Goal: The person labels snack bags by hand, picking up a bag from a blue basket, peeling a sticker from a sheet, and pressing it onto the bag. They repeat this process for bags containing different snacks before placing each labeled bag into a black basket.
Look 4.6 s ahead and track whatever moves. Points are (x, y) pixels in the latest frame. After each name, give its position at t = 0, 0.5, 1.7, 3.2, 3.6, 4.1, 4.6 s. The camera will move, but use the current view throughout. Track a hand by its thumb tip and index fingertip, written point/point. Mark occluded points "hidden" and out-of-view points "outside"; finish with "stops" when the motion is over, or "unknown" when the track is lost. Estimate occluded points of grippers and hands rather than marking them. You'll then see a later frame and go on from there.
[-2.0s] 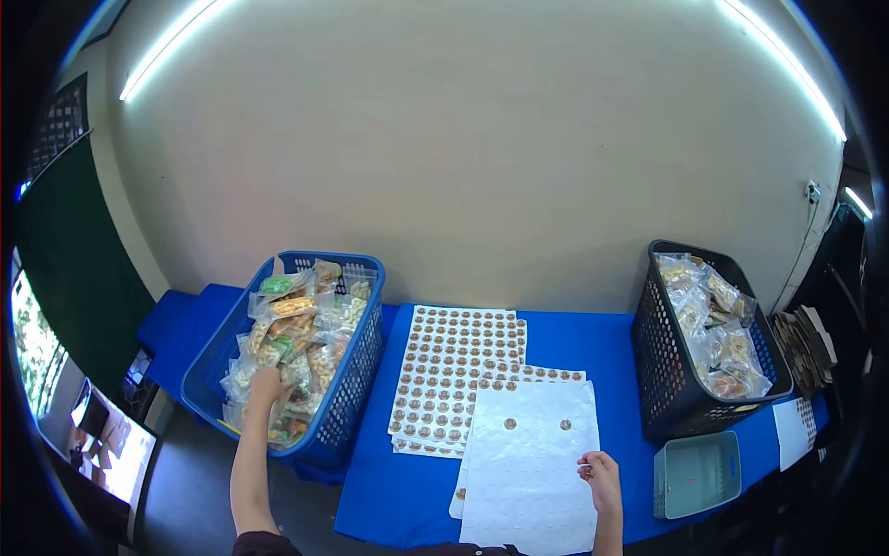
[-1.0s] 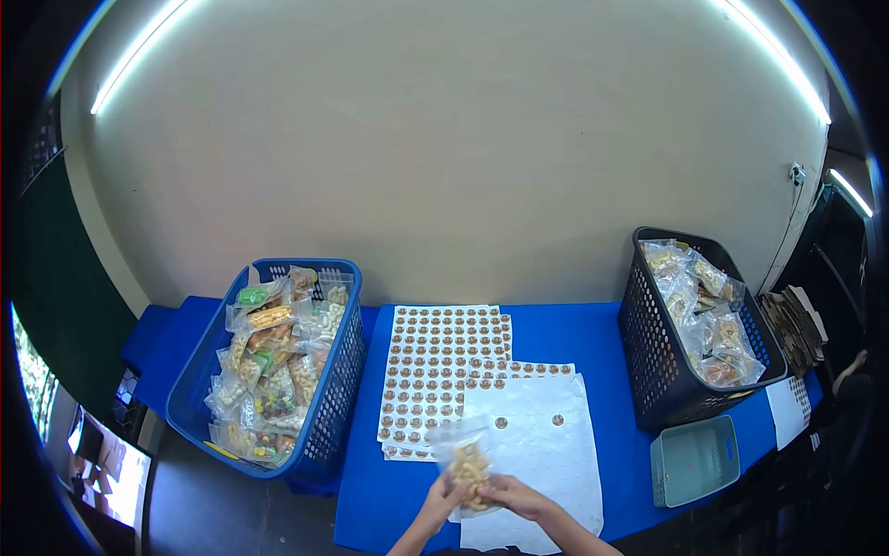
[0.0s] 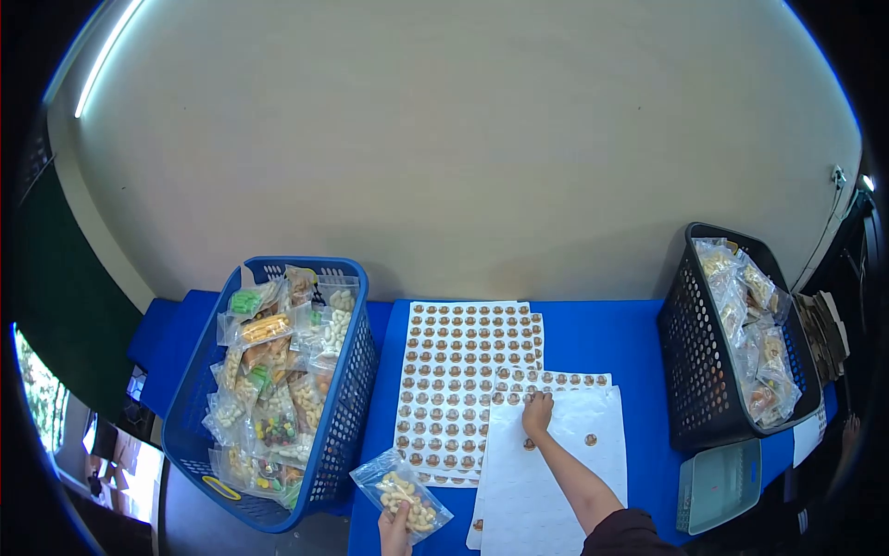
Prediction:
clear bag of tan curved snacks: (403, 498) (422, 498) (419, 500) (425, 501) (449, 510) (516, 535) (553, 552)
round brown sticker: (528, 398) (528, 398) (529, 399) (516, 424) (530, 472) (571, 529) outside
left hand: (403, 505)/(404, 496) (422, 505)/(423, 495) (423, 507)/(423, 498) (428, 509)/(429, 499) (454, 522)/(456, 511) (520, 547)/(522, 535) (537, 553)/(547, 553)
right hand: (527, 401)/(534, 397) (527, 403)/(535, 397) (531, 404)/(536, 397) (523, 422)/(524, 421) (541, 471)/(536, 469) (588, 531)/(579, 525) outside

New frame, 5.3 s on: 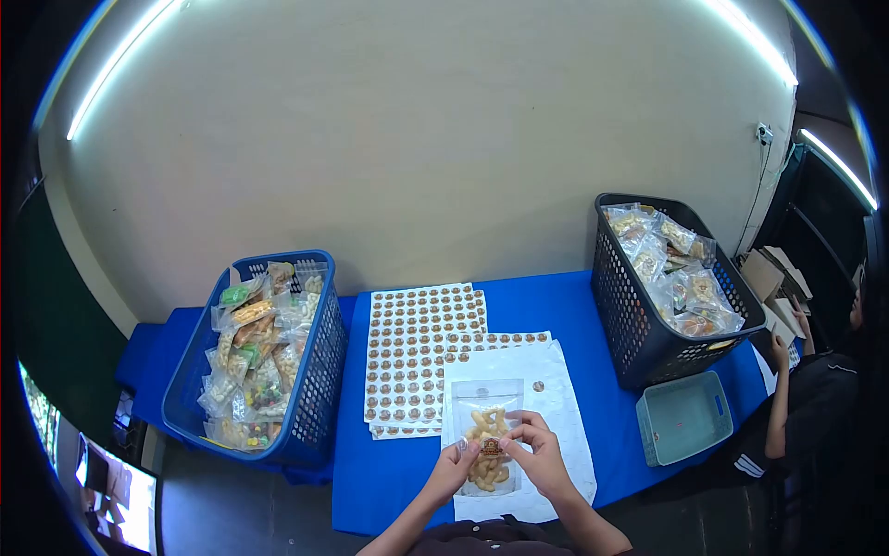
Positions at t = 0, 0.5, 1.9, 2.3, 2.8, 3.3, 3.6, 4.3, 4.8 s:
clear bag of tan curved snacks: (488, 438) (486, 437) (483, 428) (472, 426) (474, 428) (478, 432) (484, 431) (474, 434) (477, 431)
round brown sticker: (492, 446) (490, 447) (487, 439) (477, 436) (477, 439) (480, 443) (486, 444) (476, 444) (477, 440)
left hand: (476, 442)/(488, 445) (478, 445)/(486, 443) (476, 444)/(476, 439) (469, 442)/(465, 439) (463, 440)/(464, 441) (473, 440)/(468, 439) (483, 451)/(475, 444) (470, 447)/(463, 441) (467, 439)/(465, 443)
right hand: (503, 443)/(501, 443) (501, 443)/(500, 443) (488, 450)/(490, 431) (482, 445)/(477, 435) stops

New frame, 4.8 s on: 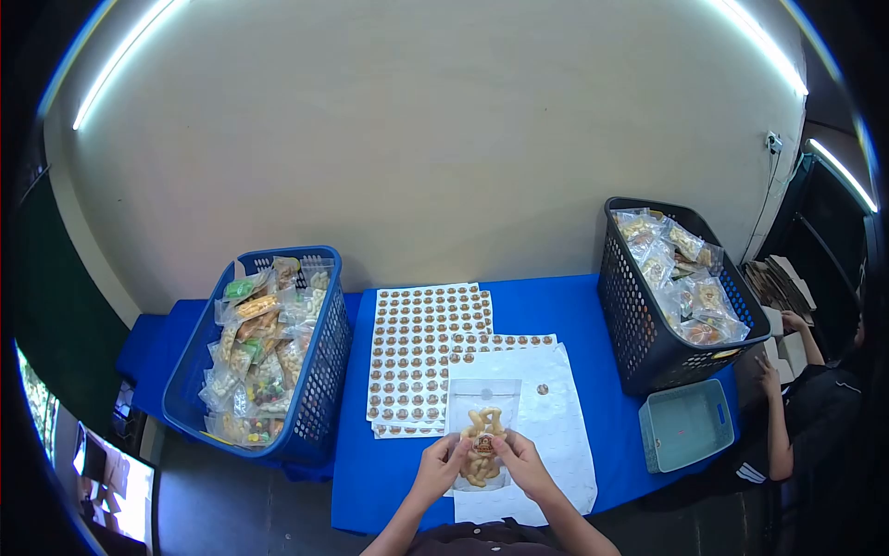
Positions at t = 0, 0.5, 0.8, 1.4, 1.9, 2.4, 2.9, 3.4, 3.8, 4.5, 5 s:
clear bag of tan curved snacks: (482, 435) (482, 440) (476, 449) (480, 462) (470, 450) (486, 419) (476, 442) (458, 439) (459, 440) (481, 394) (477, 401)
round brown sticker: (482, 443) (482, 451) (474, 459) (480, 470) (469, 460) hidden hidden hidden hidden hidden (479, 399)
left hand: (472, 443)/(470, 446) (475, 451)/(473, 449) (462, 425)/(464, 417) (475, 432)/(472, 427) (450, 418)/(450, 417) (494, 437)/(483, 403) (478, 424)/(477, 420) (445, 416)/(447, 417) (430, 415)/(439, 419) (459, 422)/(450, 403) (466, 435)/(469, 452)
right hand: (491, 443)/(485, 441) (484, 457)/(485, 445) (480, 465)/(482, 452) (491, 433)/(489, 429) (505, 426)/(495, 424) (489, 422)/(487, 405) (488, 416)/(483, 417) (487, 421)/(480, 417) (492, 423)/(482, 417) (500, 424)/(508, 400) (497, 435)/(493, 447)

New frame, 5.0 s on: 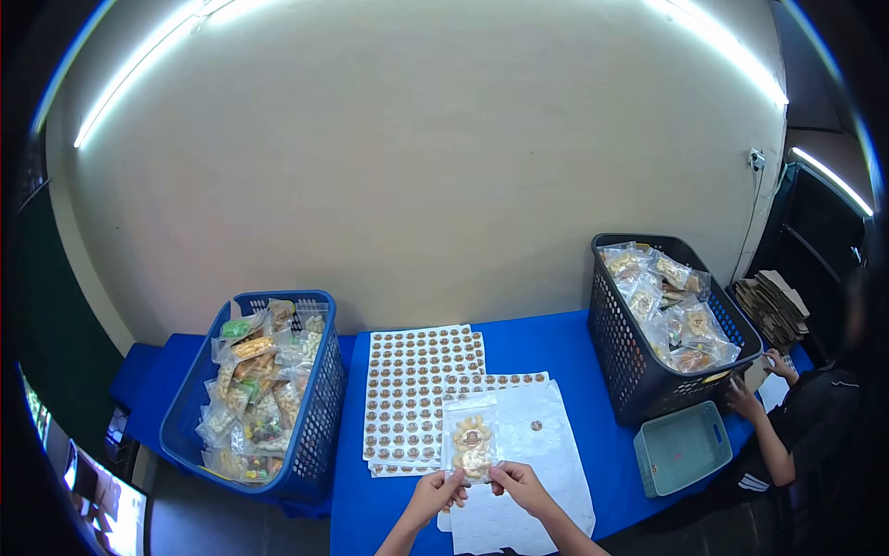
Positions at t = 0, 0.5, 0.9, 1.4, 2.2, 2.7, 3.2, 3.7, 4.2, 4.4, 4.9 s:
clear bag of tan curved snacks: (471, 441) (563, 359) hidden hidden hidden hidden hidden hidden hidden hidden hidden
clear bag of white oblong snacks: (306, 347) (306, 347) (306, 347) (306, 347) (354, 404) (411, 459) (437, 474) (355, 452) (378, 469) (364, 483) (375, 473)
round brown sticker: (472, 438) (565, 360) hidden hidden hidden hidden hidden hidden hidden hidden hidden
round brown sticker: (461, 396) (461, 396) (461, 396) (461, 396) (461, 396) (461, 396) (461, 396) (461, 396) (461, 396) (461, 396) (453, 431)
left hand: (461, 472)/(465, 488) (463, 484)/(473, 481) (418, 476)/(430, 480) (275, 380)/(274, 377) (240, 336)/(229, 330) (371, 421)/(372, 405) (432, 483)/(436, 476) (346, 459)/(356, 450) (369, 477)/(377, 468) (357, 492)/(363, 483) (371, 483)/(379, 473)
right hand: (491, 472)/(488, 483) (577, 406)/(569, 413) (616, 408)/(610, 411) (580, 442)/(575, 441) (573, 455)/(568, 453) (488, 462)/(473, 461) (465, 487)/(459, 493) (451, 458)/(450, 461) (463, 405)/(470, 391) (463, 409)/(464, 398) (459, 434)/(458, 432)

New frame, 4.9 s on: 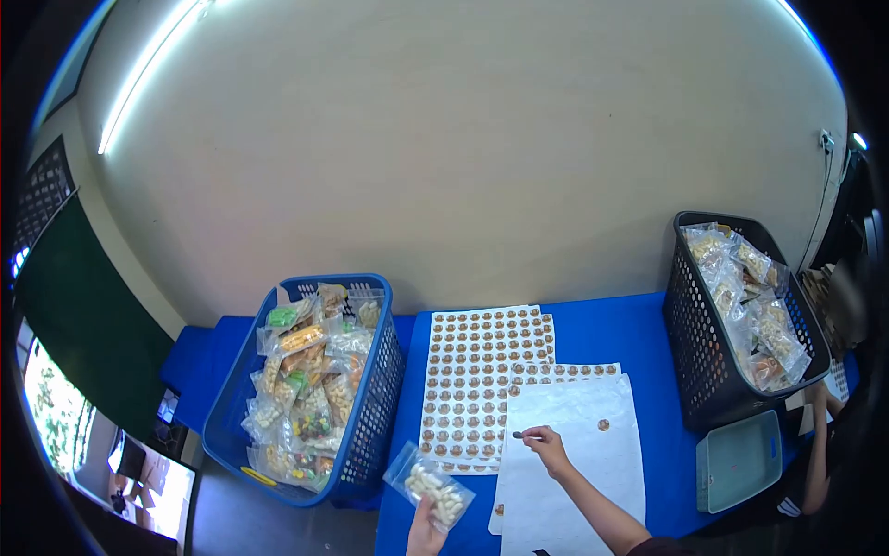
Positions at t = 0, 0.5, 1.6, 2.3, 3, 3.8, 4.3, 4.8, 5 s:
clear bag of white oblong snacks: (431, 489) (524, 493) (541, 503) (544, 505) (541, 501) (535, 504) (595, 503) (660, 470) (669, 465)
round brown sticker: (518, 435) (555, 506) (546, 514) (550, 518) (543, 515) (540, 515) (601, 511) (669, 475) (679, 470)
left hand: (425, 496)/(434, 483) (520, 507)/(525, 495) (536, 514)/(539, 503) (547, 526)/(547, 505) (536, 509)/(541, 501) (539, 527)/(537, 503) (602, 519)/(596, 503) (666, 466)/(656, 472) (675, 458)/(668, 465)
right hand: (524, 438)/(523, 436) (567, 505)/(562, 497) (558, 517)/(569, 497) (553, 516)/(566, 511) (546, 517)/(559, 508) (556, 515)/(553, 504) (610, 499)/(603, 499) (672, 480)/(669, 465) (684, 475)/(681, 462)

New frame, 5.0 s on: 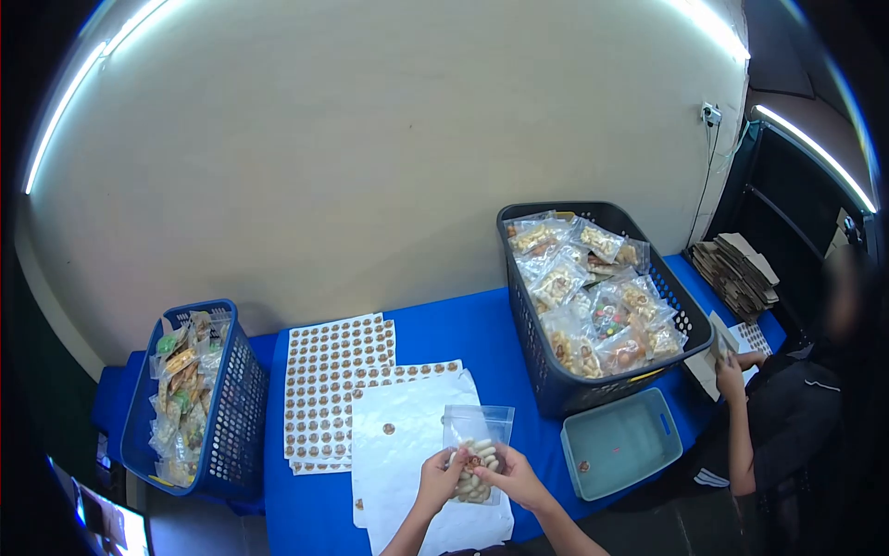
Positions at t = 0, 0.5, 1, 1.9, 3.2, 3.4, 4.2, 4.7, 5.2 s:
clear bag of white oblong snacks: (475, 457) (498, 460) (487, 460) (470, 485) (466, 461) (452, 475) (424, 483) (603, 318) hidden
round brown sticker: (474, 463) (498, 464) (485, 467) hidden hidden hidden (429, 472) hidden hidden
left hand: (466, 451)/(469, 458) (491, 461)/(488, 460) (478, 469)/(475, 464) (467, 459)/(466, 461) (457, 443)/(456, 442) (441, 435)/(440, 438) (382, 422)/(401, 430) (403, 456)/(409, 448) (305, 462)/(309, 456)
right hand: (477, 469)/(478, 455) (504, 456)/(501, 457) (487, 472)/(491, 457) (474, 469)/(487, 470) (467, 449)/(472, 446) (457, 454)/(466, 453) (468, 483)/(454, 491) (548, 388)/(532, 379) (523, 457)/(518, 458)

